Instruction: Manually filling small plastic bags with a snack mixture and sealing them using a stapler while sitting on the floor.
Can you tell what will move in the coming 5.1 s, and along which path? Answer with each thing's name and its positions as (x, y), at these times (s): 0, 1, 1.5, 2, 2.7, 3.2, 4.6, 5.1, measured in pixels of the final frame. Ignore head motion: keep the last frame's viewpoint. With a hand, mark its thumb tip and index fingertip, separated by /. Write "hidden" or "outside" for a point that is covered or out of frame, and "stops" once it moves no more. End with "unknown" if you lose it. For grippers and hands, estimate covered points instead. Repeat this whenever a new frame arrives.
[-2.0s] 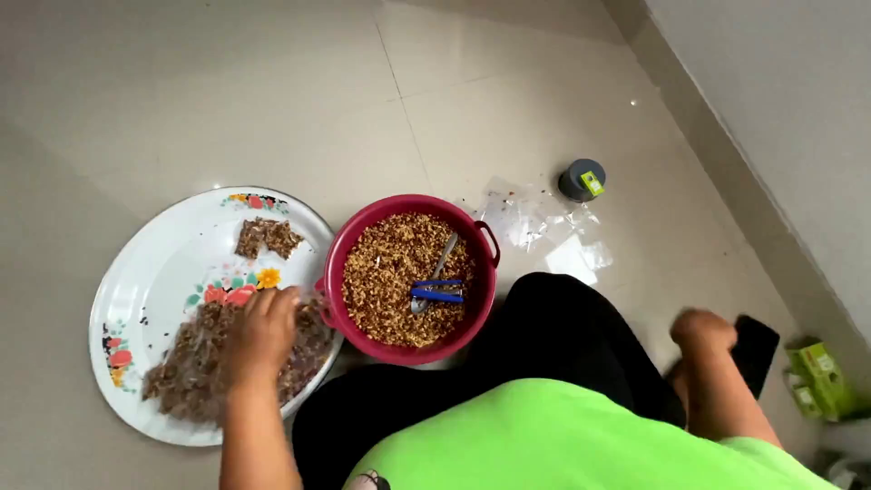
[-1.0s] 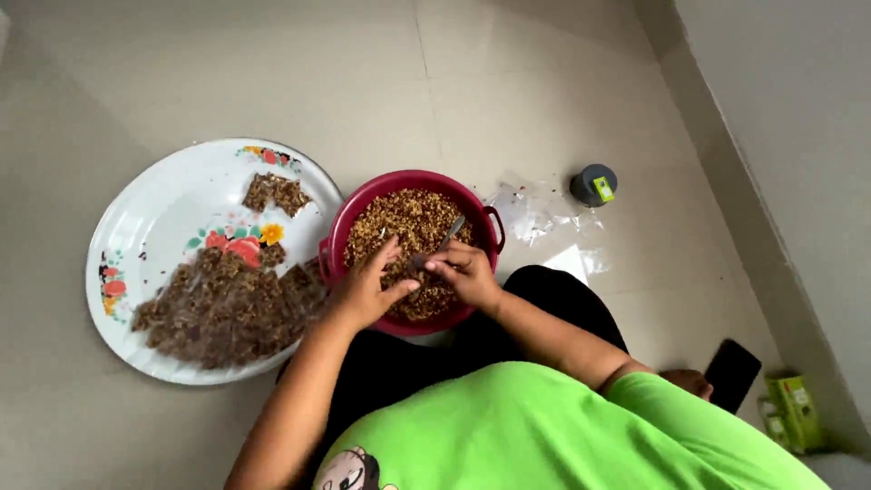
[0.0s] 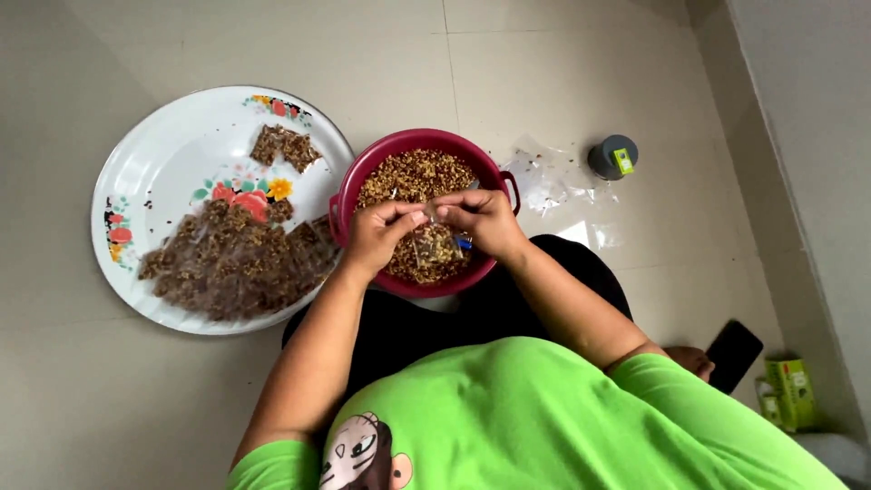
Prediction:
small clear plastic bag of snack mix: (434, 240) (425, 243) (424, 252) (427, 248) (424, 248) (425, 248) (407, 256) (409, 257)
blue stapler: (460, 244) (460, 244) (460, 244) (460, 244) (460, 244) (460, 244) (415, 204) (416, 202)
left hand: (422, 217)/(425, 205) (421, 230)/(415, 204) (419, 234)/(421, 230) (414, 237)/(418, 233) (409, 234)/(410, 229) (415, 235)/(416, 228) (400, 240)/(397, 236) (404, 237)/(400, 233)
right hand: (431, 210)/(429, 200) (430, 228)/(432, 213) (426, 232)/(424, 225) (444, 222)/(441, 217) (436, 223)/(435, 224) (426, 233)/(429, 232) (414, 204)/(418, 210) (413, 207)/(420, 206)

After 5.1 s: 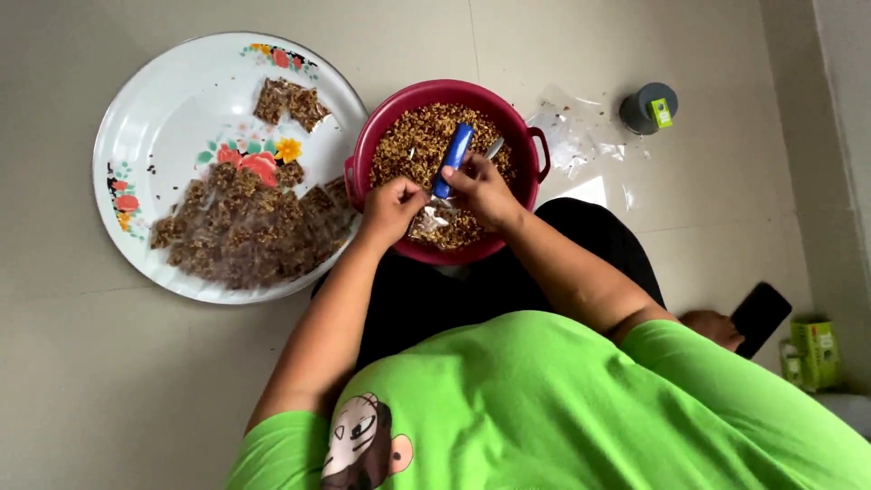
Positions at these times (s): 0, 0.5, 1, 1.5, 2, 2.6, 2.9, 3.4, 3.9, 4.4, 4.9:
blue stapler: (453, 161) (452, 160) (459, 151) (460, 153) (458, 157) (460, 159) (460, 159) (452, 168) (488, 149) (461, 168) (457, 163)
left hand: (429, 197)/(424, 193) (430, 185)/(427, 192) (450, 188)/(441, 164) (451, 193)/(446, 170) (451, 197)/(445, 177) (452, 198)/(448, 179) (453, 196)/(449, 178) (456, 213)/(449, 192) (444, 201)/(440, 196) (444, 201)/(439, 197) (456, 203)/(445, 189)
right hand: (441, 165)/(447, 163) (440, 170)/(445, 167) (443, 171)/(448, 161) (443, 171)/(450, 164) (442, 177)/(449, 170) (442, 179)/(450, 169) (443, 180)/(451, 170) (436, 182)/(443, 170) (475, 146)/(472, 151) (442, 179)/(448, 167) (442, 181)/(448, 170)

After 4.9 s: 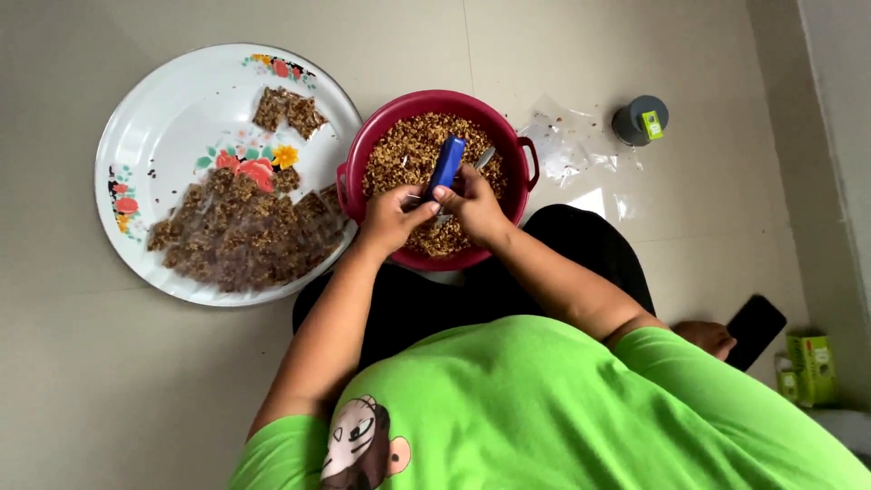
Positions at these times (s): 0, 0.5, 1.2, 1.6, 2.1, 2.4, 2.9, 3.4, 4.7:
small clear plastic bag of snack mix: (433, 218) (436, 218) (421, 209) hidden hidden hidden (438, 182) (438, 182) hidden
blue stapler: (445, 169) (449, 161) (484, 164) (465, 169) (457, 170) (470, 170) (382, 228) (388, 216) (378, 185)
small green staple box: (652, 124) (652, 124) (652, 124) (652, 124) (652, 124) (652, 124) (658, 112) (648, 111) (440, 173)
left hand: (446, 209)/(436, 195) (447, 199)/(442, 188) (413, 196)/(416, 191) (459, 140)/(473, 123) (450, 143)/(469, 167) (452, 161)/(498, 177) (402, 229)/(394, 233) (415, 213)/(411, 200) (418, 189)/(399, 158)
right hand: (433, 187)/(440, 176) (434, 179)/(440, 170) (487, 170)/(480, 166) (461, 205)/(470, 173) (509, 120)/(497, 135) (497, 89)/(503, 112) (645, 125)/(677, 105) (632, 131)/(651, 120) (452, 206)/(459, 172)

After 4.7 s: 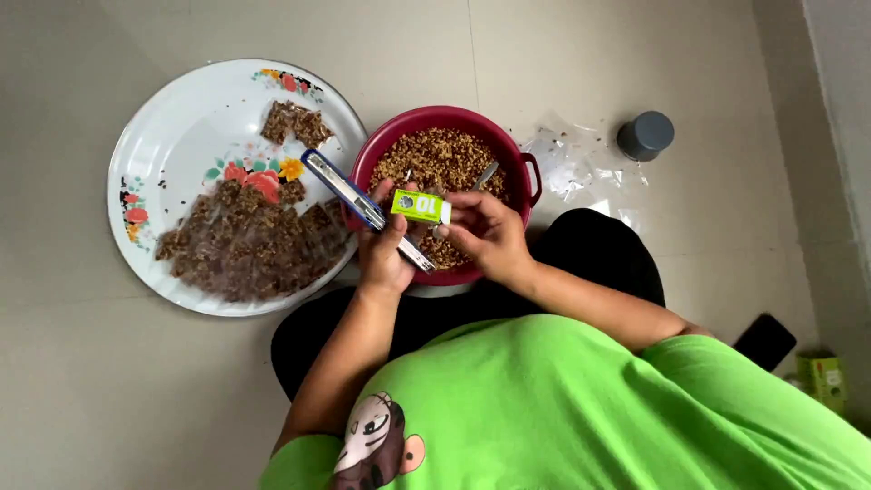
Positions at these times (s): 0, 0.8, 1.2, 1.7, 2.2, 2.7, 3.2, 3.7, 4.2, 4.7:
left hand: (406, 214)/(389, 183) (405, 224)/(392, 189) (408, 225)/(394, 192) (402, 224)/(393, 190) (401, 225)/(396, 190) (409, 230)/(396, 195) (416, 227)/(402, 195) (422, 231)/(409, 199) stops
right hand: (439, 231)/(446, 198) (453, 227)/(462, 215) (453, 221)/(454, 207) (454, 223)/(453, 217) (452, 225)/(456, 213) (452, 223)/(455, 204) (448, 221)/(470, 212) (458, 226)/(463, 212) (460, 224)/(463, 217) (497, 179)/(500, 185)

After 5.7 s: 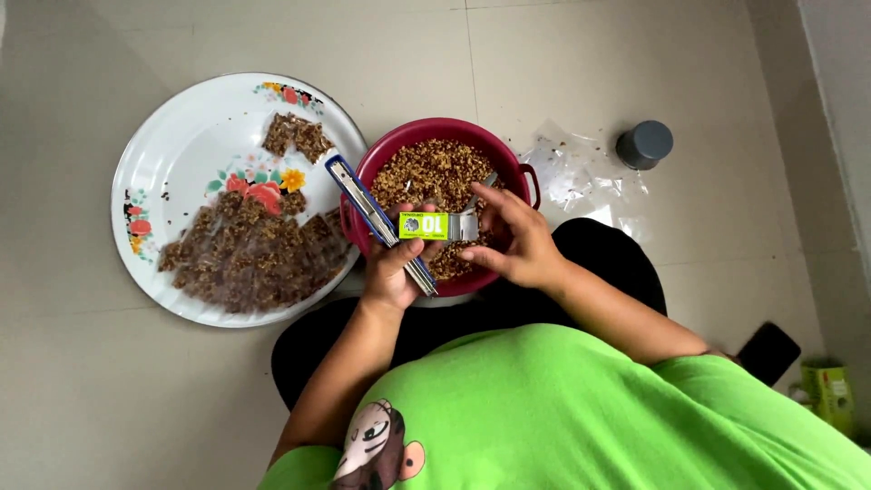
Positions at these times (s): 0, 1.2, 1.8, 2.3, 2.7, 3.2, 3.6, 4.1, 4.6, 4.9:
blue stapler: (381, 225) (386, 223) (379, 224) (388, 224) (390, 225) (398, 225) (412, 226) (395, 236) (419, 219) (412, 223)
small green staple box: (425, 226) (435, 229) (421, 224) (437, 229) (438, 230) (446, 232) (466, 230) (656, 135) (664, 140) (654, 140)
left hand: (422, 240)/(409, 205) (429, 242)/(413, 206) (420, 237)/(406, 204) (437, 246)/(418, 211) (439, 248)/(423, 214) (442, 247)/(432, 213) (453, 252)/(445, 206) (377, 227)/(407, 224) (401, 208)/(436, 209) (396, 216)/(427, 214)
right hand: (464, 255)/(474, 189) (476, 220)/(481, 217) (487, 218)/(475, 193) (467, 225)/(474, 214) (464, 228)/(472, 216) (459, 235)/(460, 217) (469, 238)/(467, 222) (656, 152)/(651, 155) (645, 178)/(663, 165) (651, 164)/(644, 162)

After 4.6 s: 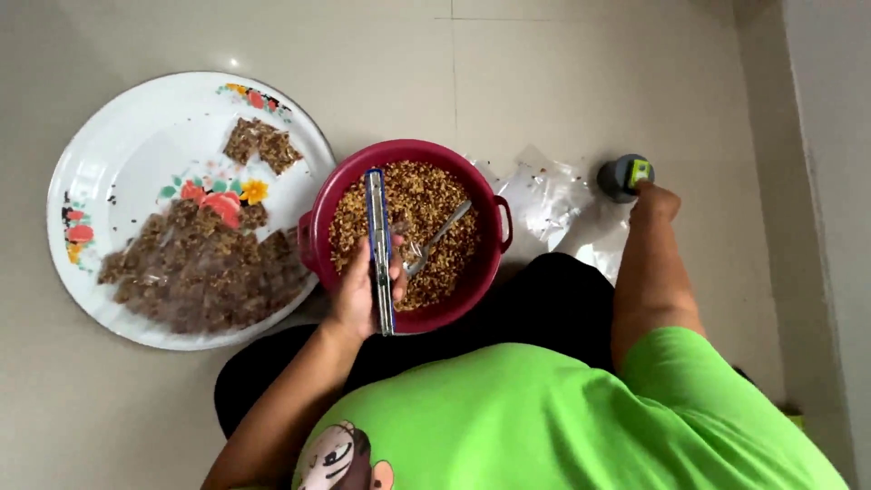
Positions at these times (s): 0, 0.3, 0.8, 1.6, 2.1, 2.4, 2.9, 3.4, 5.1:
blue stapler: (381, 252) (374, 255) (370, 255) (366, 253) (370, 252) (368, 248) (396, 255) (384, 280) (519, 260)
strip of metal staples: hidden hidden hidden (411, 254) (383, 282) hidden hidden hidden hidden
left hand: (362, 240)/(400, 241) (357, 247)/(390, 245) (356, 250)/(387, 244) (346, 240)/(378, 233) (351, 241)/(385, 236) (349, 238)/(386, 232) (381, 246)/(423, 245) (367, 237)/(405, 241) (207, 416)/(198, 396)
right hand: (622, 204)/(639, 192) (626, 194)/(619, 191) (486, 241)/(476, 224) (416, 251)/(417, 236) (382, 286)/(385, 273) (381, 305)/(375, 302) (390, 187)/(403, 156) (375, 260)/(373, 234) (490, 274)/(516, 257)

